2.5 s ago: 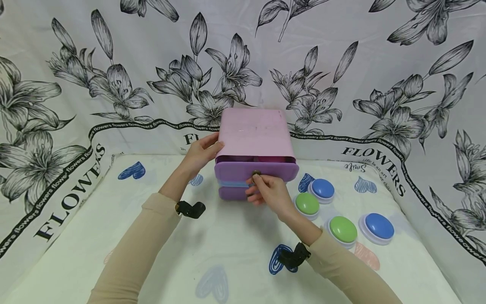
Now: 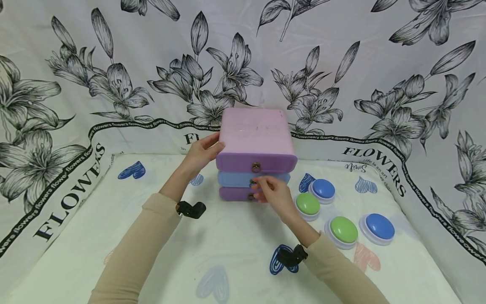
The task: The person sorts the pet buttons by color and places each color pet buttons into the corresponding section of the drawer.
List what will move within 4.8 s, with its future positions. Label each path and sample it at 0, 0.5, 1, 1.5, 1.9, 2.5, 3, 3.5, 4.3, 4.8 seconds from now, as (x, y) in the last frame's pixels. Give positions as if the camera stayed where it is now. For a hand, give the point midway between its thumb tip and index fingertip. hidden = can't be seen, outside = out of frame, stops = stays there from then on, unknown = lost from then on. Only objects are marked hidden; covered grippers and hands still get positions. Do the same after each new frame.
right hand: (250, 180) (255, 187) (250, 189) (244, 187) (242, 186) (242, 187) (243, 188) (243, 191) (242, 195) (242, 201)

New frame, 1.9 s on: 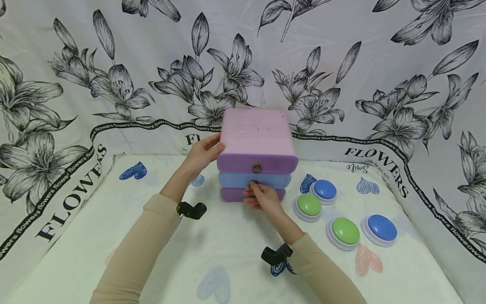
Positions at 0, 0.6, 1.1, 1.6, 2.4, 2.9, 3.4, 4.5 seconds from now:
blue plastic drawer: (254, 180) (255, 181) (254, 180) (255, 182) (255, 186) (255, 189) (255, 192) (255, 200)
right hand: (242, 187) (243, 188) (243, 188) (244, 191) (243, 196) (243, 202) (244, 207) (245, 226)

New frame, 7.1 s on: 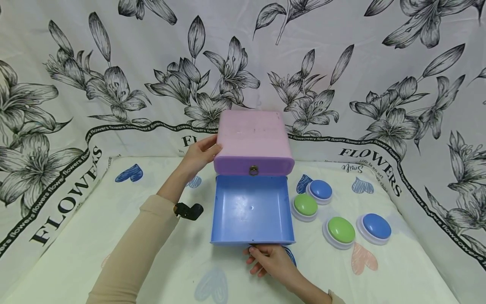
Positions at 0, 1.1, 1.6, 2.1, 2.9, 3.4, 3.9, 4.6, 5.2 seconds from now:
green pet button: (340, 231) (340, 231) (340, 231) (340, 231) (340, 231) (340, 231) (338, 226) (323, 210) (287, 205)
right hand: (241, 254) (260, 261) (285, 260) (319, 231) (340, 231) (339, 232) (337, 226) (322, 210) (285, 206)

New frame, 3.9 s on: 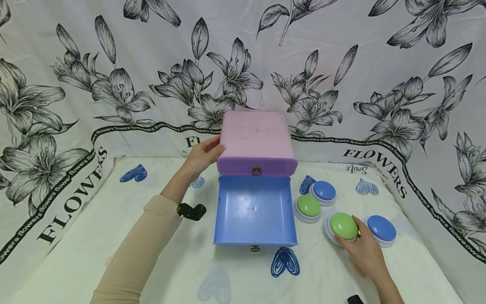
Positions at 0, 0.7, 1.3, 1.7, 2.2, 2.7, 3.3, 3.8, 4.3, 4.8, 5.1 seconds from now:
green pet button: (342, 227) (326, 211) (290, 206) (267, 213) (248, 214) (239, 213) stops
right hand: (341, 227) (325, 211) (288, 207) (263, 214) (244, 215) (235, 213) (234, 213) (233, 213) (235, 210) (264, 197) (287, 189)

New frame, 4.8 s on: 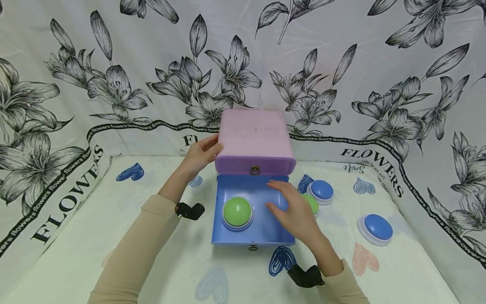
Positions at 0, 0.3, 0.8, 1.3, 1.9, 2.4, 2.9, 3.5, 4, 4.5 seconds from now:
green pet button: (310, 203) (310, 203) (310, 203) (306, 206) (305, 205) (305, 205) (306, 199) (307, 192) (295, 192) (276, 194)
right hand: (262, 196) (285, 188) (303, 190) (303, 199) (303, 204) (303, 202) (303, 198) (304, 191) (291, 192) (272, 194)

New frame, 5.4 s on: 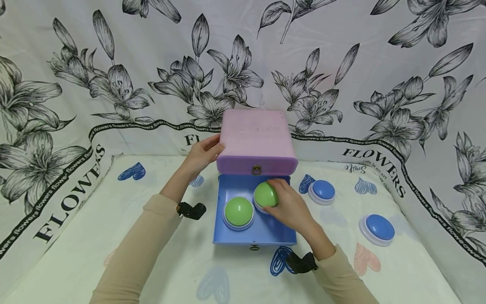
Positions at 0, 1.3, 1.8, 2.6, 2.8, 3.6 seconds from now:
right hand: (260, 196) (258, 199) (256, 205) (255, 244) (258, 255) (253, 265)

